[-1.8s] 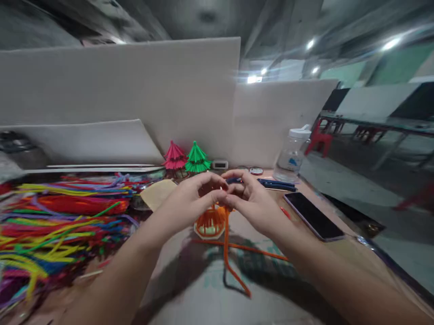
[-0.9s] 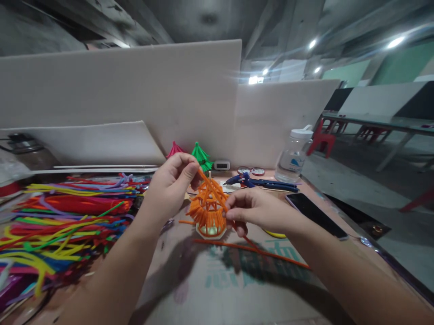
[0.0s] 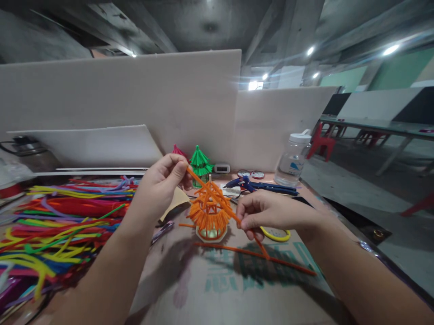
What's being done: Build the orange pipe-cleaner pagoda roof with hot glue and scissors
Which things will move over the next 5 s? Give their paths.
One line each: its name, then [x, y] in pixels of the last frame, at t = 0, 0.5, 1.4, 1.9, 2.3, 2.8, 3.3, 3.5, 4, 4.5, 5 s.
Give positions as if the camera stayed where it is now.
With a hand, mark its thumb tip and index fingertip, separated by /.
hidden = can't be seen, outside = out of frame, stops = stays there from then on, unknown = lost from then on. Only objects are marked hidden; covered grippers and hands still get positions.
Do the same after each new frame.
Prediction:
orange pipe cleaner: [235, 217] [227, 232] hidden hidden hidden hidden hidden hidden hidden hidden hidden
blue hot glue gun: [240, 182] [240, 182] [241, 181] [240, 179] [244, 179] [250, 180] [256, 182] [252, 189] [248, 195] stops
left hand: [188, 160]/[187, 169] [217, 180]/[212, 187] [206, 182]/[204, 180] [205, 184]/[203, 181] [204, 184]/[203, 181] [203, 182]/[202, 180] [202, 174]/[202, 174] [205, 184]/[207, 181] [206, 187]/[204, 189] stops
right hand: [238, 229]/[245, 229] [216, 210]/[220, 217] [244, 187]/[246, 179] [243, 179]/[246, 176] unknown

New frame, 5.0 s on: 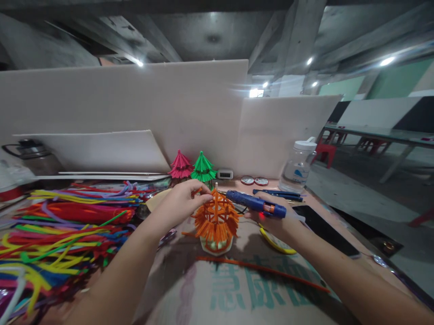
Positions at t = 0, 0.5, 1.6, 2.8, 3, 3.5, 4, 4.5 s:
right hand: [242, 212]/[255, 213] [244, 212]/[254, 215] [245, 212]/[254, 215] [255, 215]/[257, 207] [253, 216]/[259, 211] [251, 219]/[256, 211] stops

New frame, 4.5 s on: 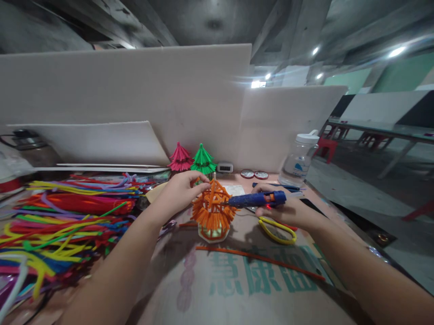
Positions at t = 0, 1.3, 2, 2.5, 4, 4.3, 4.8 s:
orange pipe cleaner: hidden hidden hidden hidden [176, 229] [192, 215] [271, 249]
blue hot glue gun: [258, 200] [260, 197] [259, 198] [260, 198] [244, 181] [249, 180] [249, 180]
left hand: [209, 184]/[208, 186] [210, 183]/[209, 184] [210, 183]/[209, 185] [210, 183]/[209, 185] [192, 153]/[187, 166] [206, 163]/[204, 172] [250, 188]/[241, 191]
right hand: [252, 213]/[256, 204] [253, 209]/[258, 204] [251, 213]/[254, 202] [251, 212]/[253, 202] [242, 189]/[244, 185] [256, 192]/[253, 187] [245, 213]/[244, 221]

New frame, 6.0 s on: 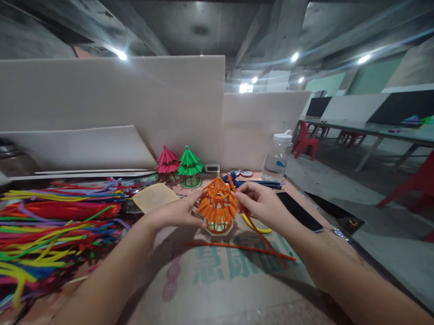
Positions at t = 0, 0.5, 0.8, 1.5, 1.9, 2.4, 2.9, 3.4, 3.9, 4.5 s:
orange pipe cleaner: [250, 220] [246, 224] [246, 223] [253, 243] [252, 243] [251, 243] [250, 242] [233, 237] [241, 235] [236, 235]
left hand: [208, 226]/[214, 192] [217, 178]/[219, 176] [221, 177]/[224, 178] [215, 178]/[219, 178] [215, 179]/[220, 179] [216, 179]/[221, 180] [217, 180]/[220, 181] [218, 180]/[219, 181] [219, 180]/[220, 180] [221, 183]/[220, 181]
right hand: [234, 194]/[237, 199] [224, 197]/[226, 202] [225, 196]/[228, 202] [226, 197]/[230, 206] [226, 196]/[230, 204] [225, 197]/[229, 205] [225, 197]/[227, 206] [224, 209]/[226, 217] stops

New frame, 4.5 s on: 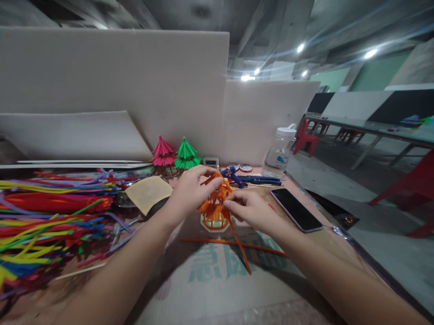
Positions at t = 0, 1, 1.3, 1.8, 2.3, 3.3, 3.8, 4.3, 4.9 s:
orange pipe-cleaner pagoda: [216, 204] [216, 204] [216, 204] [216, 204] [216, 204] [216, 204] [216, 204] [218, 199] [209, 197]
yellow and red handled scissors: [268, 206] [268, 206] [268, 206] [268, 206] [268, 206] [268, 206] [247, 208] [248, 214] [279, 196]
left hand: [220, 178]/[219, 176] [219, 175]/[218, 172] [218, 173]/[217, 172] [205, 167]/[208, 169] [219, 176]/[217, 175] [213, 169]/[210, 164] [195, 212]/[195, 200] [211, 221]/[211, 210] [204, 215]/[206, 197]
right hand: [223, 203]/[225, 210] [222, 202]/[222, 209] [222, 202]/[222, 209] [222, 202]/[222, 210] [223, 202]/[224, 209] [231, 191]/[235, 204] [255, 217]/[247, 203] [251, 220]/[241, 204] [271, 204]/[266, 197]

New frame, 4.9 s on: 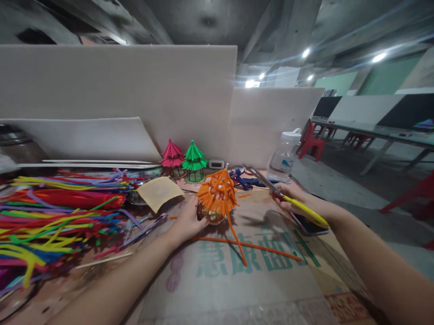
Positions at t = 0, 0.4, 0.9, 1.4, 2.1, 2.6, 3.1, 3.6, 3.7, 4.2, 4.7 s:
orange pipe cleaner: [235, 234] [235, 234] [235, 234] [235, 234] [235, 234] [235, 234] [235, 234] [202, 262] hidden hidden hidden
yellow and red handled scissors: [285, 197] [284, 215] [279, 217] [277, 217] [274, 216] [258, 211] stops
left hand: [211, 213]/[213, 197] [207, 215]/[210, 197] [212, 215]/[214, 197] [211, 215]/[212, 203] [210, 214]/[212, 199] [207, 214]/[210, 206] [213, 211]/[214, 204] [211, 214]/[213, 209] [208, 214]/[212, 211] [212, 216]/[216, 206] unknown
right hand: [277, 205]/[272, 198] [279, 230]/[267, 215] [269, 232]/[263, 217] [266, 233]/[261, 217] [260, 225]/[265, 219] [258, 214]/[252, 202] [233, 228]/[235, 234] [208, 256]/[205, 257] [212, 245]/[207, 244] [251, 178]/[244, 181] [254, 180]/[245, 180]

